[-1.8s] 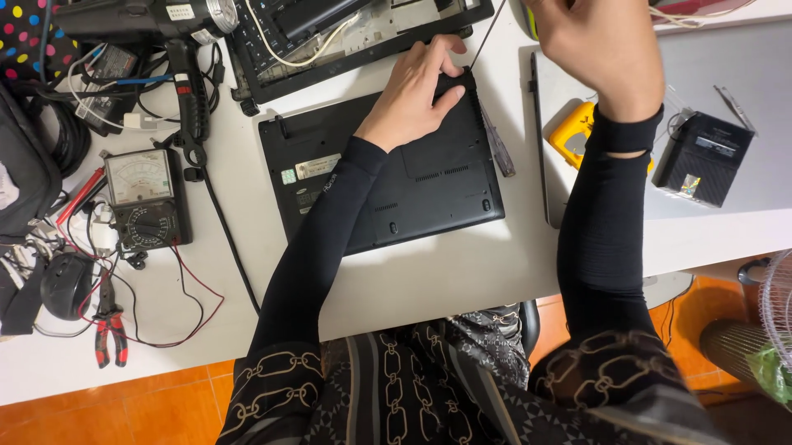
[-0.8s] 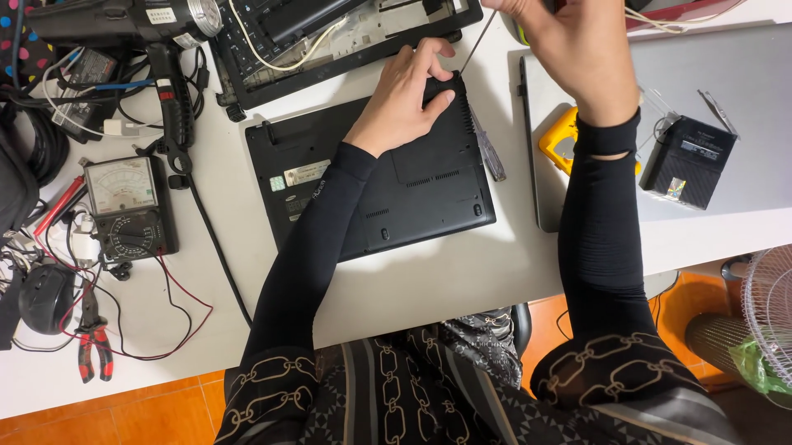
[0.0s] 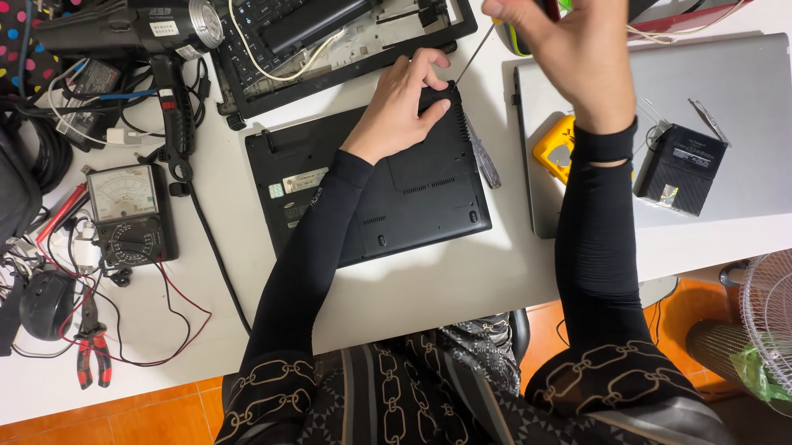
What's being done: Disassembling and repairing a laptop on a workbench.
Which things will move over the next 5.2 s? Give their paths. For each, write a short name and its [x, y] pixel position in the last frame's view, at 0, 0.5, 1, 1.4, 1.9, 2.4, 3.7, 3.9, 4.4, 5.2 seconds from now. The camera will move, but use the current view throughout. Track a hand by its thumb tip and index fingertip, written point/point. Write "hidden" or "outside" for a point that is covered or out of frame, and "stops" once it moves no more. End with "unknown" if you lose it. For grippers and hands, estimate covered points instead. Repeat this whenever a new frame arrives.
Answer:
yellow and red screwdriver: [491, 27] [487, 26] [483, 27] [481, 27] [478, 19] [481, 14] [476, 25] stops
right hand: [497, 2]/outside [486, 11]/[497, 2] [478, 13]/[499, 2] [470, 16]/outside [479, 8]/outside outside [459, 13]/outside [459, 16]/outside [468, 11]/outside [472, 12]/outside

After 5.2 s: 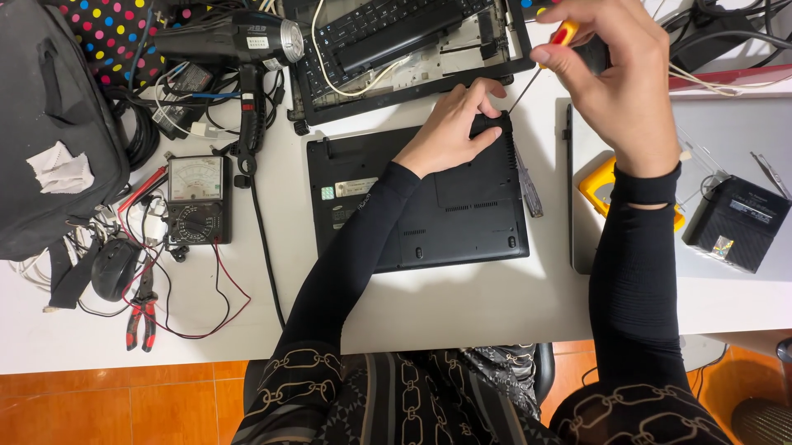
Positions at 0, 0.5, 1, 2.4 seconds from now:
right hand: [542, 51]/[550, 25] [540, 52]/[553, 31] [545, 59]/[548, 41] [538, 56]/[554, 37]

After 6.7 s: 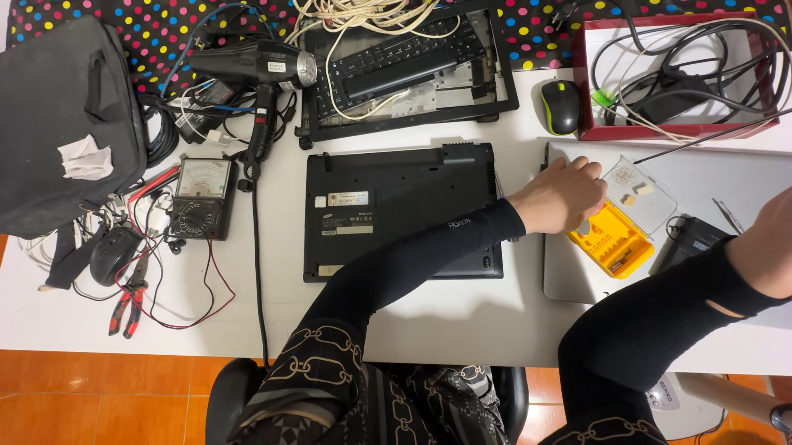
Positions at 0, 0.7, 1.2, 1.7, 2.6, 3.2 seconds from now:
yellow and red screwdriver: hidden hidden [589, 59] [601, 69] [637, 70] hidden
tiny screw: hidden [481, 127] [414, 57] [420, 70] [428, 67] [433, 73]
left hand: [586, 211]/[588, 202] [477, 132]/[474, 125] [410, 59]/[409, 56] [413, 69]/[416, 73] [420, 65]/[429, 67] [427, 72]/[429, 74]

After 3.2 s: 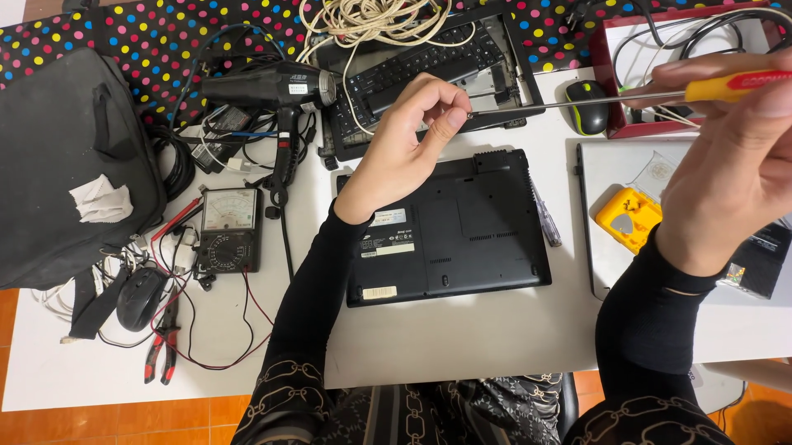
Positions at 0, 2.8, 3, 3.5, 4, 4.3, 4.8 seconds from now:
yellow and red screwdriver: hidden hidden [624, 119] [597, 102] [430, 142] [416, 137] [404, 157]
tiny screw: [470, 114] [466, 129] [464, 128] [462, 135] [387, 199] [386, 197] [394, 204]
left hand: [464, 113]/[464, 113] [460, 130]/[461, 128] [458, 128]/[459, 126] [459, 136]/[463, 133] [390, 196]/[391, 197] [390, 196]/[390, 196] [393, 203]/[391, 201]

